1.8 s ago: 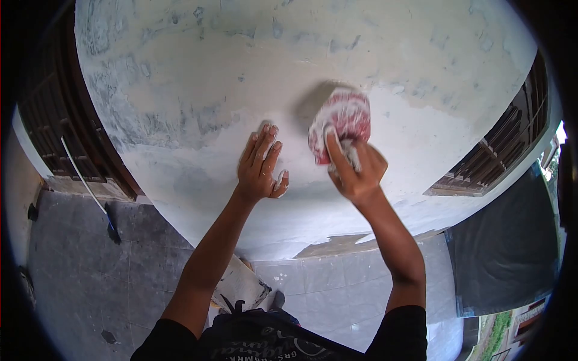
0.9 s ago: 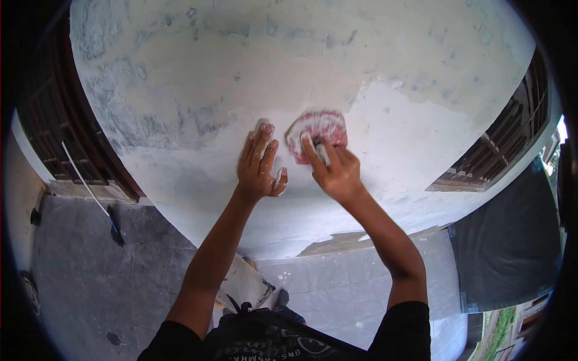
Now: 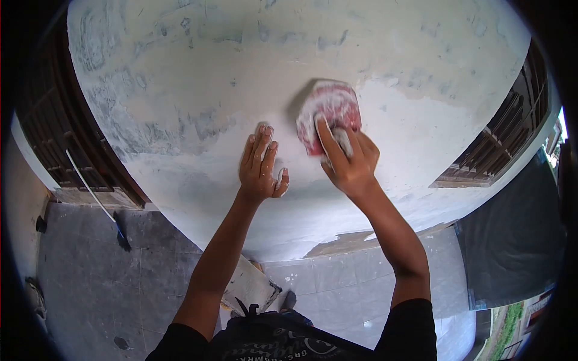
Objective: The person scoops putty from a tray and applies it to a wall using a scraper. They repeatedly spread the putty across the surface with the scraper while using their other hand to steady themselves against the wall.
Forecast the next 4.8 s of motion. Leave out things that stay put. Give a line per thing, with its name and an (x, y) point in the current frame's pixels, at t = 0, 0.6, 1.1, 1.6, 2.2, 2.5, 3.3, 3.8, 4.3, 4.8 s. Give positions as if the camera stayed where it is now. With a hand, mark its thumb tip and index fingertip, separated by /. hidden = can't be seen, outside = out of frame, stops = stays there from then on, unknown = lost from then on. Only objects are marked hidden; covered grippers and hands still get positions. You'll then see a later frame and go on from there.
red putty-covered scraper: (330, 116) (335, 114) (343, 123) (329, 138) (333, 127) (315, 149) (335, 132) (323, 154) (317, 156) (315, 154)
right hand: (333, 150)/(319, 124) (339, 144)/(326, 118) (339, 160)/(333, 126) (330, 168)/(320, 140) (331, 161)/(322, 130) (320, 170)/(309, 146) (328, 167)/(325, 134) (322, 178)/(315, 149) (319, 180)/(309, 153) (319, 177)/(308, 153)

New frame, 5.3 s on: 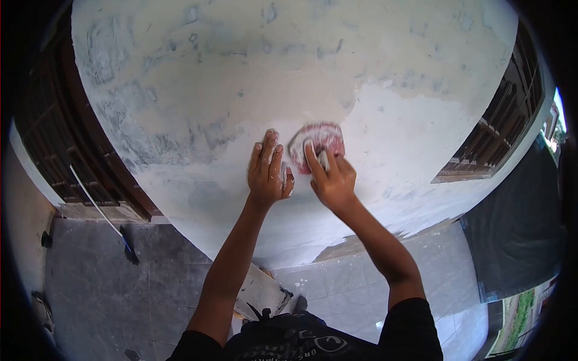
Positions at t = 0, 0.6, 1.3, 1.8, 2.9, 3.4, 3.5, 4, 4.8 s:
red putty-covered scraper: (317, 147) (316, 145) (321, 160) (321, 164) (320, 157) (331, 137) (326, 160) (323, 145) (327, 150)
right hand: (322, 169)/(310, 144) (319, 166)/(307, 143) (325, 187)/(315, 158) (323, 187)/(316, 160) (323, 181)/(315, 154) (334, 165)/(326, 137) (328, 184)/(321, 158) (327, 169)/(316, 143) (327, 178)/(317, 150)

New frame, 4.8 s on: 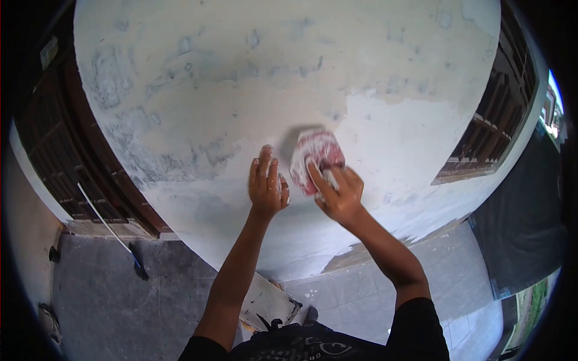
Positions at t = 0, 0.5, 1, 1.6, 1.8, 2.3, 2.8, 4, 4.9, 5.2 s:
red putty-covered scraper: (318, 161) (321, 171) (319, 175) (320, 176) (332, 135) (326, 157) (319, 174) (320, 181) (321, 129) (323, 174)
right hand: (321, 187)/(308, 162) (329, 194)/(314, 172) (324, 195)/(312, 172) (325, 196)/(314, 174) (330, 172)/(324, 140) (326, 187)/(316, 158) (323, 197)/(312, 170) (323, 206)/(313, 181) (326, 162)/(314, 132) (325, 198)/(316, 171)

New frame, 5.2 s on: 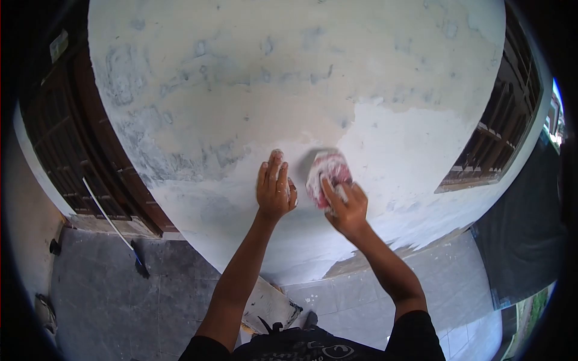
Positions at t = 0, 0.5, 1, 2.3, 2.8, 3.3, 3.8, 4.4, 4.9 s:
red putty-covered scraper: (330, 179) (323, 185) (324, 170) (294, 260) (294, 299) (279, 315) (261, 315) (251, 315) (251, 316)
left hand: (288, 181)/(284, 162) (287, 182)/(283, 162) (287, 181)/(283, 161) (230, 278)/(206, 257) (237, 325)/(214, 306) (222, 333)/(209, 323) (227, 326)/(220, 319) (239, 324)/(231, 319) (241, 321)/(231, 317)
right hand: (330, 202)/(323, 175) (326, 207)/(316, 183) (328, 193)/(317, 168) (297, 269)/(295, 258) (300, 306)/(295, 297) (283, 317)/(280, 311) (264, 318)/(263, 310) (256, 318)/(252, 309) (258, 318)/(253, 310)

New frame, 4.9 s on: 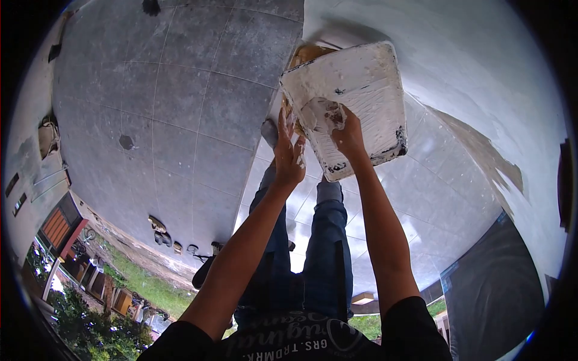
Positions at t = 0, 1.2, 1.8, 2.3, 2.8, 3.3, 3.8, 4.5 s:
red putty-covered scraper: (322, 116) (315, 105) (319, 104) (364, 129) (512, 287) hidden hidden hidden
left hand: (303, 137)/(280, 109) (299, 130)/(274, 104) (294, 129)/(272, 103) (303, 144)/(276, 107) outside unknown
right hand: (334, 130)/(332, 107) (325, 120)/(329, 96) (333, 120)/(333, 95) (370, 145)/(371, 127) (511, 304)/(528, 264) unknown

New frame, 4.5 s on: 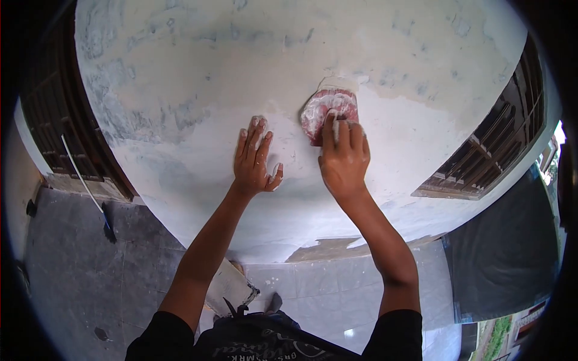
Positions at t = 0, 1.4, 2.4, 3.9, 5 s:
red putty-covered scraper: (330, 116) (337, 111) (312, 161) (322, 108) (347, 111)
right hand: (332, 140)/(334, 115) (331, 146)/(331, 108) (315, 185)/(307, 155) (320, 140)/(317, 108) (339, 145)/(343, 110)

